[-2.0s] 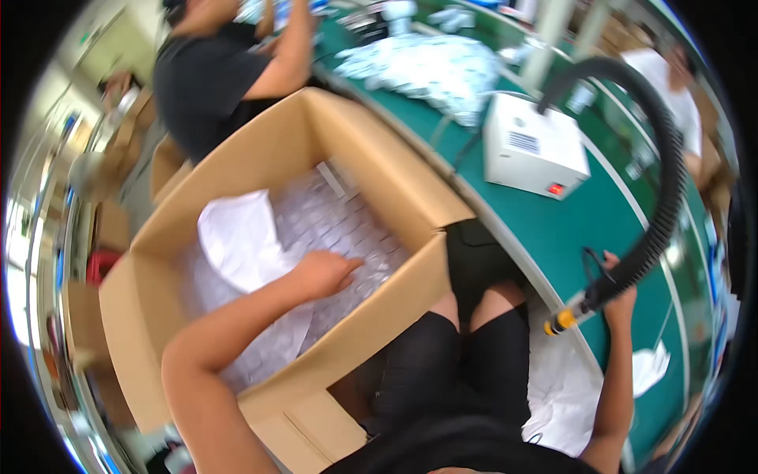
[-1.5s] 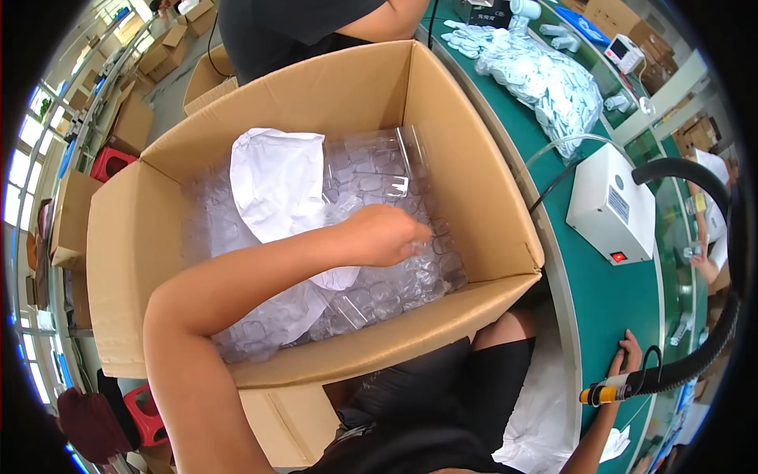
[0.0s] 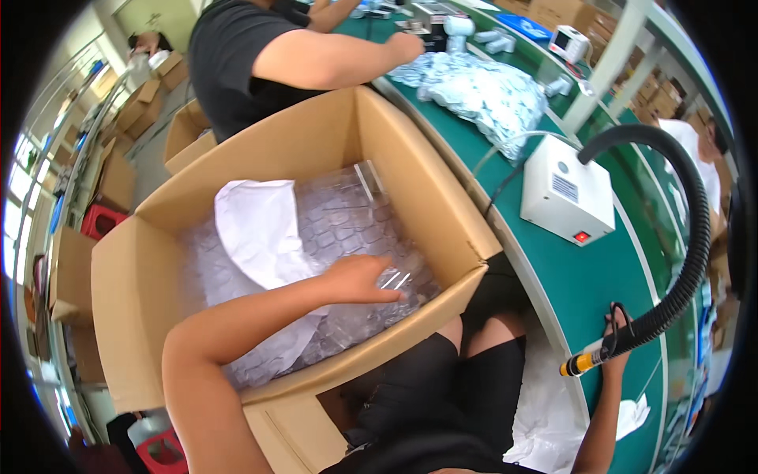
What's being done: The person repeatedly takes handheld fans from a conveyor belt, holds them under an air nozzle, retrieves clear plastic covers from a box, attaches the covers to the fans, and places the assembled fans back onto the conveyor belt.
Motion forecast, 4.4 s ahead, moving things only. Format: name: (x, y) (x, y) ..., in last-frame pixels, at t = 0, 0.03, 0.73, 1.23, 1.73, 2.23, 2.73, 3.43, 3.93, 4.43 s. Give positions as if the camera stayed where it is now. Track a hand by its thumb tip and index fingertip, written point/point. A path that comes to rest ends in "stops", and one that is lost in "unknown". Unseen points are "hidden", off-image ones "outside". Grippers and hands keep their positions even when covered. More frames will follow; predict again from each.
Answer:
clear crumpled plastic film: (400, 288) (400, 286) (392, 287) (344, 265) (318, 238) (318, 273) (312, 269) (304, 271) (331, 271) (307, 289)
left hand: (391, 294)/(387, 267) (394, 295)/(387, 268) (392, 276)/(393, 271) (366, 234)/(364, 227) (330, 201)/(328, 203) (347, 302)/(349, 297) (346, 309)/(343, 302) (353, 308)/(347, 299) (355, 237)/(355, 233) (343, 313)/(369, 299)

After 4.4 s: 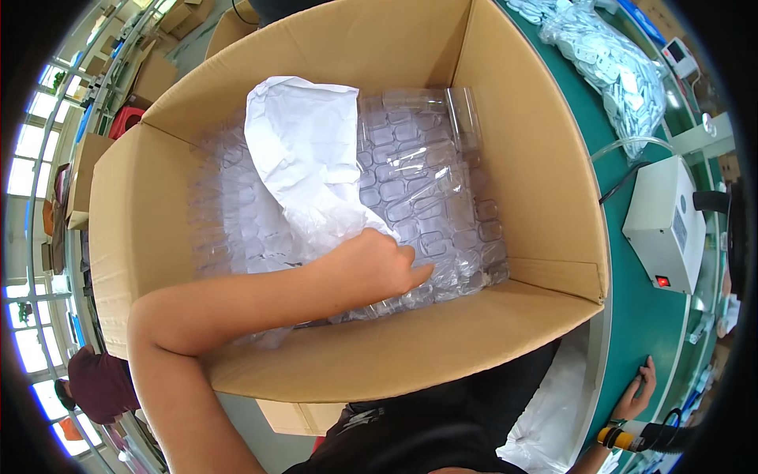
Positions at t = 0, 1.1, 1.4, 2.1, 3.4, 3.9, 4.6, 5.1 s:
clear crumpled plastic film: (349, 231) (353, 204) (428, 271) (356, 211) (383, 208) (450, 213) (367, 204) (432, 239)
left hand: (389, 274)/(426, 263) (407, 275)/(414, 268) (414, 267)/(414, 261) (426, 277)/(444, 267) (396, 271)/(389, 261) (439, 251)/(440, 245) (411, 261)/(406, 252) (462, 259)/(453, 250)

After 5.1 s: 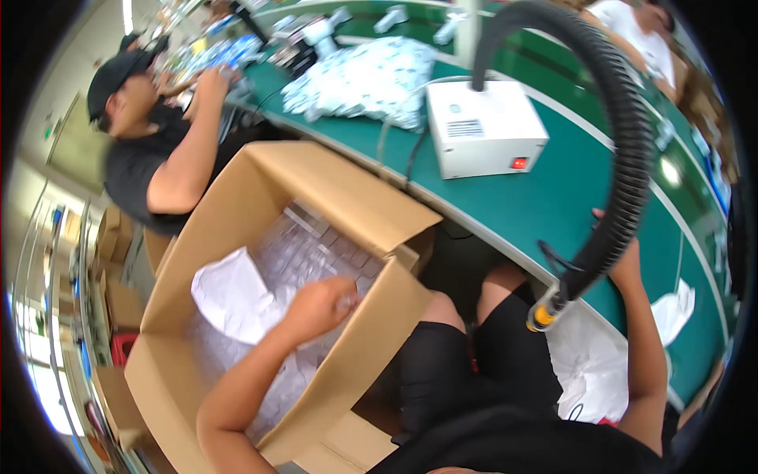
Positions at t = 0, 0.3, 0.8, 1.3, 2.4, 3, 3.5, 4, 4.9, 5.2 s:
clear crumpled plastic film: (326, 302) (285, 267) (307, 304) (330, 274) (339, 288) (328, 269) (321, 299) (323, 279) (317, 303) (318, 304)
left hand: (354, 300)/(346, 299) (318, 288)/(330, 274) (341, 335)/(347, 328) (372, 289)/(373, 291) (381, 312)/(384, 307) (382, 283)/(384, 277) (363, 325)/(373, 317) (374, 297)/(369, 293) (357, 331)/(358, 323) (354, 331)/(356, 321)

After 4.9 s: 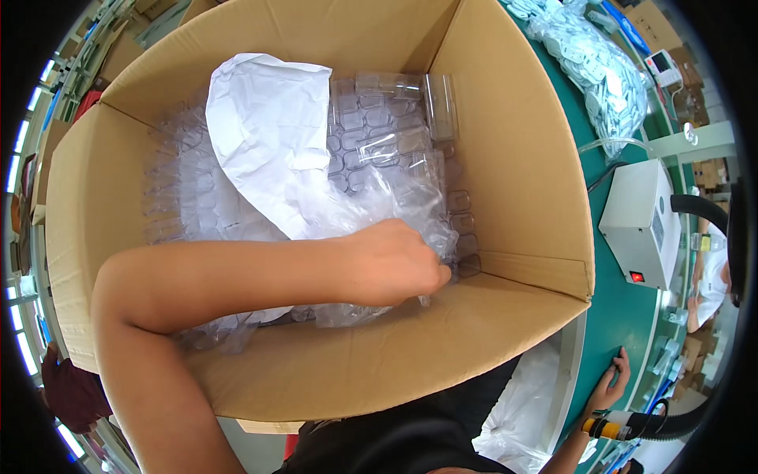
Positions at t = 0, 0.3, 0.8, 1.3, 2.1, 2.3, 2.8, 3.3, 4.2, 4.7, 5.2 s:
clear crumpled plastic film: (379, 211) (387, 220) (450, 226) (336, 227) (432, 127) (316, 202) (342, 225) (374, 198) outside (505, 417) (528, 432)
left hand: (403, 282)/(411, 274) (410, 287)/(422, 277) (440, 262)/(417, 248) (356, 303)/(372, 297) (403, 215)/(408, 200) (347, 289)/(362, 283) (360, 294)/(366, 288) (372, 273)/(380, 258) outside (516, 428)/(509, 431) (522, 448)/(532, 446)

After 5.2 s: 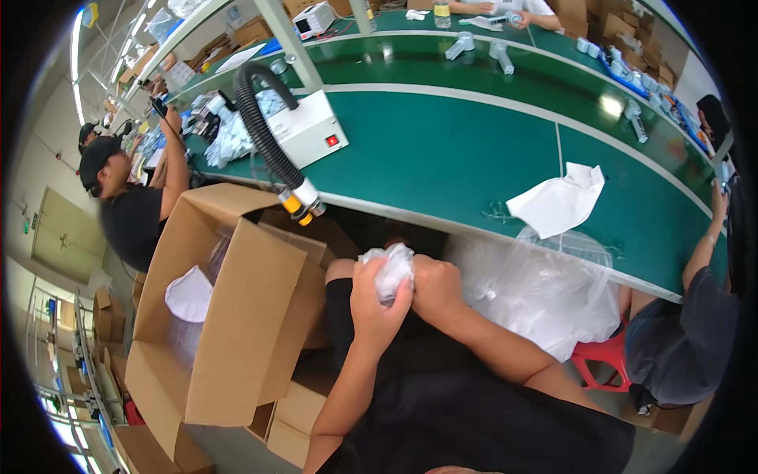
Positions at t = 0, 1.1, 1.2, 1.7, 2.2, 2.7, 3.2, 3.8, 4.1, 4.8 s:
clear crumpled plastic film: (390, 270) (370, 271) (374, 272) (416, 314) (413, 265) (422, 295) (426, 326) (438, 303) (489, 332) (533, 301)
left hand: (405, 280)/(391, 271) (355, 274)/(356, 271) (358, 273)/(359, 270) (403, 311)/(402, 308) (397, 267)/(390, 256) (388, 285)/(401, 286) (410, 315)/(414, 307) (423, 299)/(424, 297) (472, 345)/(487, 324) (386, 322)/(396, 311)
right hand: (401, 278)/(406, 269) (395, 275)/(382, 237) (393, 276)/(379, 234) (415, 281)/(409, 277) (400, 301)/(399, 303) (426, 283)/(421, 274) (425, 306)/(436, 307) (426, 327)/(426, 317) (481, 321)/(480, 319) (536, 304)/(539, 285)

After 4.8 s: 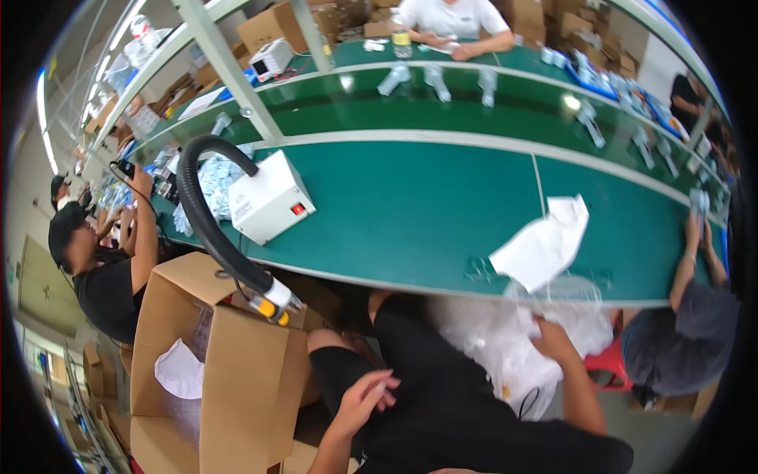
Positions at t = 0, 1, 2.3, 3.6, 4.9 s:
light blue handheld fan: (393, 81) (417, 42) (382, 291) (386, 333) (380, 402)
clear plastic fan cover: hidden (197, 429) (325, 303) (366, 370) hidden
left hand: (381, 386)/(389, 372) (199, 420)/(205, 422) (342, 306)/(326, 283) (387, 380)/(377, 354) (373, 369)/(403, 374)
right hand: (531, 339)/(532, 318) (411, 51)/(413, 47) (379, 312)/(375, 301) (388, 361)/(376, 342) (401, 405)/(427, 390)

